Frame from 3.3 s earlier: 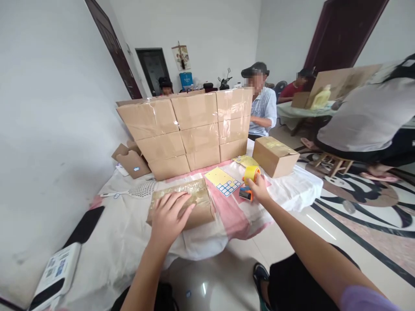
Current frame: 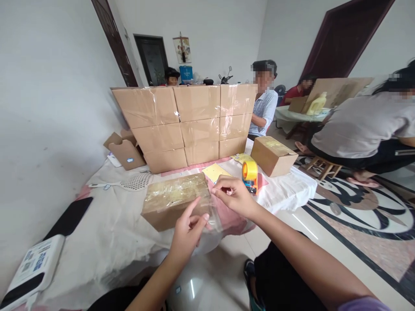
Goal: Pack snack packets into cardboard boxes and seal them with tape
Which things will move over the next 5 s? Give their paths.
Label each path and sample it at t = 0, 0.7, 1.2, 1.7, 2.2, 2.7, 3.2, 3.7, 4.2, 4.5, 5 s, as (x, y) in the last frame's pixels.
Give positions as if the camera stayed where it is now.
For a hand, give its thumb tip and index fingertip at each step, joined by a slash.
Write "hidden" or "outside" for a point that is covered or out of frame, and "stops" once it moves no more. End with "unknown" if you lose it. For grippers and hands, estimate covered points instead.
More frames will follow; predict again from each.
yellow label sheet: (216, 174) (216, 174) (216, 174) (216, 174) (216, 174) (216, 174) (216, 174) (221, 173) (217, 184) (216, 187) (220, 190)
strip of clear tape: (211, 206) (193, 188) (188, 184) (189, 186) (195, 188) hidden hidden hidden hidden hidden hidden
left hand: (207, 213)/(199, 197) (188, 210)/(181, 197) (190, 213)/(180, 193) (189, 211)/(179, 188) (190, 213)/(194, 195) (193, 212)/(196, 198) (199, 211)/(204, 203) (223, 213)/(230, 209) (223, 205)/(225, 193) (224, 201)/(228, 196) (229, 203)/(229, 195)
right hand: (210, 189)/(214, 197) (193, 163)/(197, 169) (190, 158)/(194, 164) (187, 174)/(190, 179) (190, 174)/(194, 175) (211, 165)/(210, 157) (224, 188)/(231, 172) (227, 181)/(227, 179) (233, 199)/(227, 197) (231, 199)/(229, 204) (235, 201)/(228, 197)

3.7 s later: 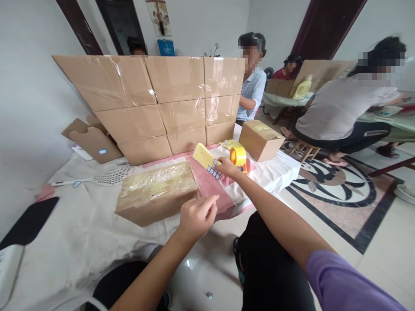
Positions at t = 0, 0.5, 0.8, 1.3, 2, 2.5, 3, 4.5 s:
yellow label sheet: (208, 161) (201, 174) (201, 177) (205, 180) (226, 167) (215, 185) (211, 183) (218, 175)
left hand: (211, 202)/(218, 197) (210, 194)/(212, 181) (212, 189)/(216, 184) (217, 191)/(217, 183) (213, 191)/(211, 187) (206, 200)/(205, 197) (202, 201)/(207, 204) (201, 205)/(207, 207)
right hand: (215, 169)/(215, 166) (221, 186)/(215, 185) (219, 187)/(217, 192) (223, 189)/(215, 185) (219, 200)/(215, 192) (211, 192)/(215, 177) (204, 192)/(210, 179) (209, 189)/(211, 178)

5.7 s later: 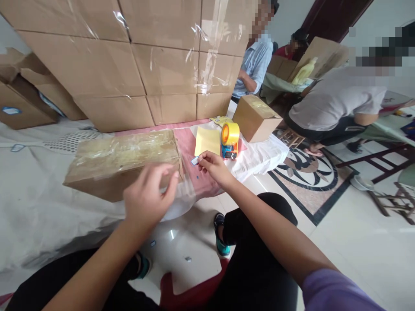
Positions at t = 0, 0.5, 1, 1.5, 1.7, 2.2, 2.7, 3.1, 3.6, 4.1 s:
taped cardboard box: (123, 165) (123, 165) (123, 165) (124, 163) (124, 161) (286, 117) (291, 148) (262, 121) (257, 118) (257, 118)
yellow label sheet: (207, 143) (207, 143) (207, 143) (207, 143) (207, 143) (207, 143) (207, 143) (211, 143) (174, 132) (172, 146)
small blue-edged label: (195, 161) (182, 164) (262, 133) stops
left hand: (174, 175)/(170, 167) (130, 157)/(138, 161) (130, 157)/(137, 159) (131, 161)/(136, 163) (130, 165)/(138, 164) (173, 161)/(177, 154) (198, 162)/(200, 156) (198, 157)/(203, 151) (170, 163)/(186, 156) (155, 165)/(164, 163)
right hand: (195, 160)/(198, 163) (185, 163)/(190, 164) (183, 160)/(190, 152) (168, 192)/(173, 141) (161, 190)/(170, 136) (286, 148)/(323, 129) (292, 166)/(321, 154) (259, 133)/(283, 124) (224, 123)/(233, 103) (122, 138)/(116, 137)

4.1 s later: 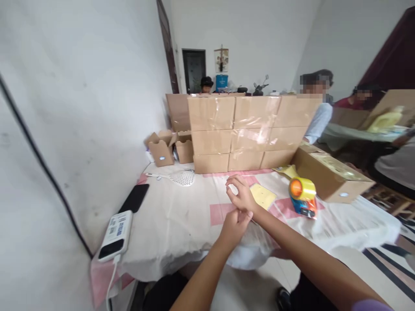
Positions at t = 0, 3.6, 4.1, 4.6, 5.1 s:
open cardboard box: (161, 149) (161, 149) (205, 187) (209, 198) (234, 191)
purple packet: hidden (182, 148) (219, 168) (216, 175) (199, 209)
left hand: (250, 211)/(250, 209) (270, 247)/(265, 249) (191, 189)/(191, 176) (197, 203)/(202, 204) (177, 207)/(174, 189)
right hand: (229, 186)/(226, 185) (193, 139)/(194, 139) (232, 162)/(230, 162) (226, 173)/(227, 177) (215, 233)/(204, 228)

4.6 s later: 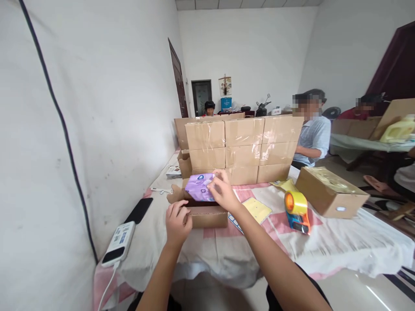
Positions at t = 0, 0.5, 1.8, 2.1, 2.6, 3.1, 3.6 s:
open cardboard box: (201, 210) (205, 198) (205, 198) (205, 198) (201, 214) (208, 214) (206, 215)
purple packet: (201, 187) (181, 217) (171, 218) (176, 227) (205, 184) (205, 210) (203, 210)
left hand: (187, 213)/(191, 214) (165, 214)/(167, 200) (159, 226)/(164, 204) (152, 224)/(165, 203) (185, 217)/(191, 213) (187, 238)/(198, 238) (187, 234)/(195, 235)
right hand: (210, 185)/(212, 188) (192, 236)/(183, 230) (198, 232)/(175, 210) (196, 242)/(176, 215) (207, 201)/(208, 169) (208, 226)/(198, 193) (203, 222)/(203, 205)

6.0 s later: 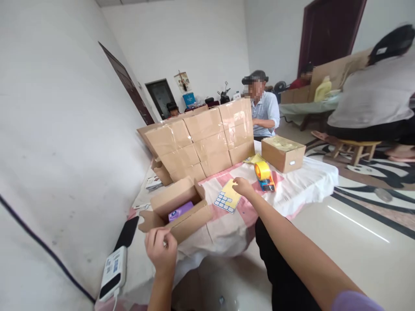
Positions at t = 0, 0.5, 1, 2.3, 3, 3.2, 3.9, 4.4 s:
yellow label sheet: (228, 196) (229, 196) hidden (229, 193) (223, 192) (222, 191) (222, 179) (228, 184)
open cardboard box: (179, 214) (179, 208) (182, 209) (182, 208) (184, 206) (185, 203) (182, 206) (182, 206)
left hand: (164, 232)/(171, 234) (165, 230)/(170, 231) (166, 232)/(170, 233) (165, 229)/(170, 230) (166, 220)/(171, 219) (177, 213)/(179, 209) (222, 199)/(217, 192) (228, 199)/(220, 189)
right hand: (235, 186)/(232, 183) (234, 202)/(231, 199) unknown

